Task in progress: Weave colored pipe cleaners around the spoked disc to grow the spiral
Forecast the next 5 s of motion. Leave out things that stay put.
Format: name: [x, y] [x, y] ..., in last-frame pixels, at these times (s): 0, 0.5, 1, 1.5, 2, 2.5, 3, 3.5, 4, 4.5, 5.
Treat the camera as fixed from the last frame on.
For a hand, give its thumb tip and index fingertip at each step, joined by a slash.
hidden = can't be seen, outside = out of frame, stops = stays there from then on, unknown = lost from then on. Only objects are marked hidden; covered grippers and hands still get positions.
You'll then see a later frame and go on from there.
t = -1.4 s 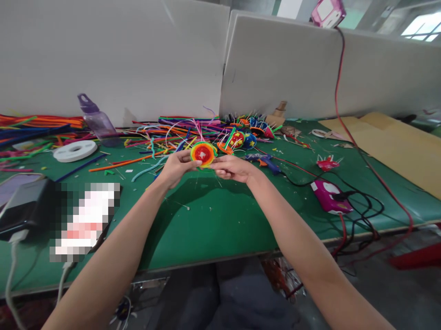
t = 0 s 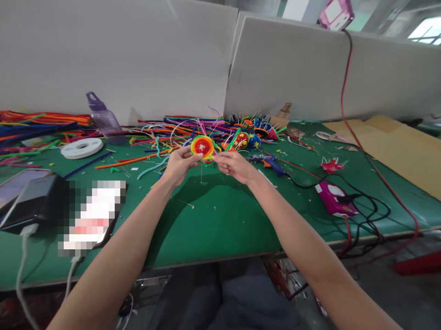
right hand: [212, 158]/[220, 163] [213, 163]/[217, 162] [211, 162]/[215, 168] [211, 157]/[215, 162] [212, 157]/[216, 162] [208, 160]/[213, 165] [211, 163]/[216, 167] [213, 159]/[215, 162] [206, 169]/[210, 172] [218, 161]/[218, 164] [216, 154]/[215, 166]

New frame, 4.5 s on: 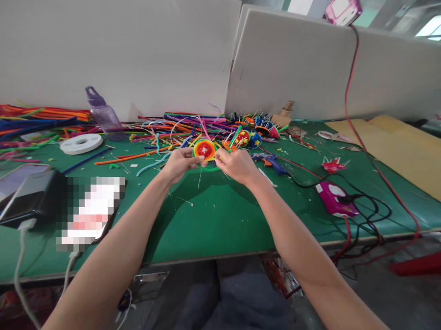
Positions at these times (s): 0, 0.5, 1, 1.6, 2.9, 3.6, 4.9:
spoked disc with woven pipe cleaner spiral: [204, 150] [201, 145] [203, 143] [197, 141] [205, 148] stops
left hand: [206, 158]/[206, 155] [203, 154]/[202, 145] [205, 154]/[202, 146] [202, 150]/[198, 145] [207, 156]/[204, 150] [206, 155]/[205, 150] [203, 150]/[201, 149]
right hand: [218, 158]/[218, 162] [216, 151]/[215, 163] [211, 157]/[210, 167] [208, 156]/[208, 162] [214, 149]/[214, 153] [215, 148]/[218, 152] [215, 148]/[218, 153]

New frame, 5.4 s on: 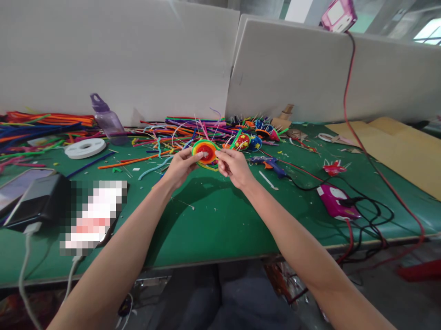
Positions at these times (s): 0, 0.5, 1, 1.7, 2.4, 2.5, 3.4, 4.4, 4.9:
spoked disc with woven pipe cleaner spiral: [205, 153] [209, 152] [196, 142] [203, 147] [208, 148] [211, 146] [212, 160] [211, 159] [209, 156]
blue hot glue gun: [273, 166] [273, 166] [273, 166] [273, 166] [273, 166] [273, 166] [273, 166] [265, 161] [274, 141]
left hand: [204, 154]/[203, 153] [210, 159]/[208, 155] [199, 149]/[197, 147] [203, 154]/[200, 151] [207, 157]/[205, 153] [208, 153]/[207, 150] [209, 155]/[213, 147] [203, 158]/[199, 159] [201, 156]/[197, 159]
right hand: [214, 151]/[219, 159] [215, 149]/[222, 156] [211, 158]/[212, 165] [218, 152]/[219, 157] [218, 146]/[219, 155] [222, 143]/[223, 151] [218, 152]/[215, 157] [260, 162]/[275, 161] [272, 149]/[280, 148]

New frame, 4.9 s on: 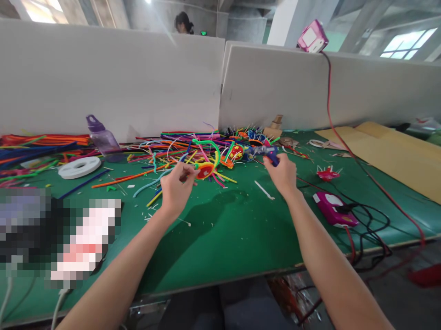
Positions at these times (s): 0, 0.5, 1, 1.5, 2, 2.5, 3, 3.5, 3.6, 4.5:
spoked disc with woven pipe cleaner spiral: [204, 171] [206, 172] [205, 172] [206, 172] [206, 173] [200, 169] [208, 172] [218, 179] stops
blue hot glue gun: [267, 152] [244, 154] [241, 154] [241, 155] [242, 154] [262, 144] [259, 169] hidden hidden hidden
left hand: [197, 171]/[193, 175] [195, 175]/[200, 176] [196, 175]/[201, 175] [196, 175]/[200, 175] [196, 174]/[201, 174] [192, 171]/[195, 172] [199, 170]/[194, 170] [213, 176]/[200, 177] stops
right hand: [266, 159]/[274, 158] [242, 164]/[254, 156] [242, 165]/[248, 157] [243, 164]/[248, 157] [244, 164]/[249, 156] [259, 154]/[267, 150] [258, 166]/[266, 162] [237, 163]/[234, 162] [236, 164]/[233, 163] [227, 165]/[226, 172]

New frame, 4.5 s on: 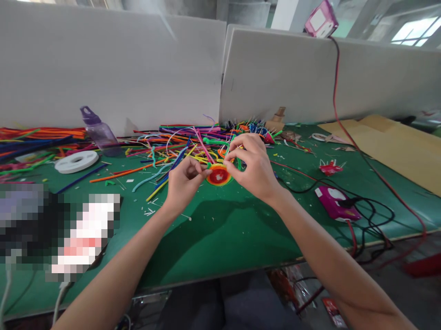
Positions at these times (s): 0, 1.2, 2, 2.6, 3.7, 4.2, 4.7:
left hand: [213, 171]/[199, 173] [205, 171]/[199, 176] [209, 171]/[201, 176] [206, 171]/[203, 178] [208, 168]/[202, 163] stops
right hand: [228, 158]/[227, 165] [238, 154]/[234, 157] [224, 160]/[224, 166] [222, 161]/[223, 166] [222, 159]/[211, 163] stops

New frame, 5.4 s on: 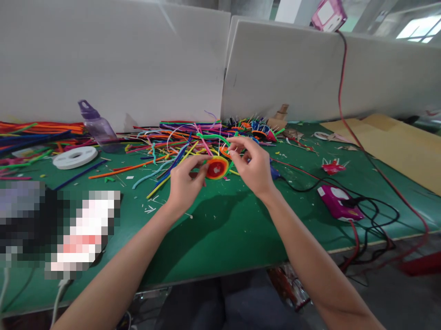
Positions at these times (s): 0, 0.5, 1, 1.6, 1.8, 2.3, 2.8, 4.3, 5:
left hand: [206, 166]/[212, 160] [206, 167]/[213, 160] [209, 167]/[213, 157] [208, 167]/[215, 161] [208, 166]/[215, 160] [205, 166]/[212, 159] [205, 163]/[209, 158] [207, 174]/[223, 171] [211, 173]/[205, 174]
right hand: [233, 152]/[225, 143] [223, 162]/[215, 158] [223, 163]/[212, 160] [231, 157]/[223, 149] [234, 155]/[225, 150] [235, 155]/[226, 156] [224, 158]/[220, 162] [220, 166]/[222, 166] [218, 168]/[222, 167]

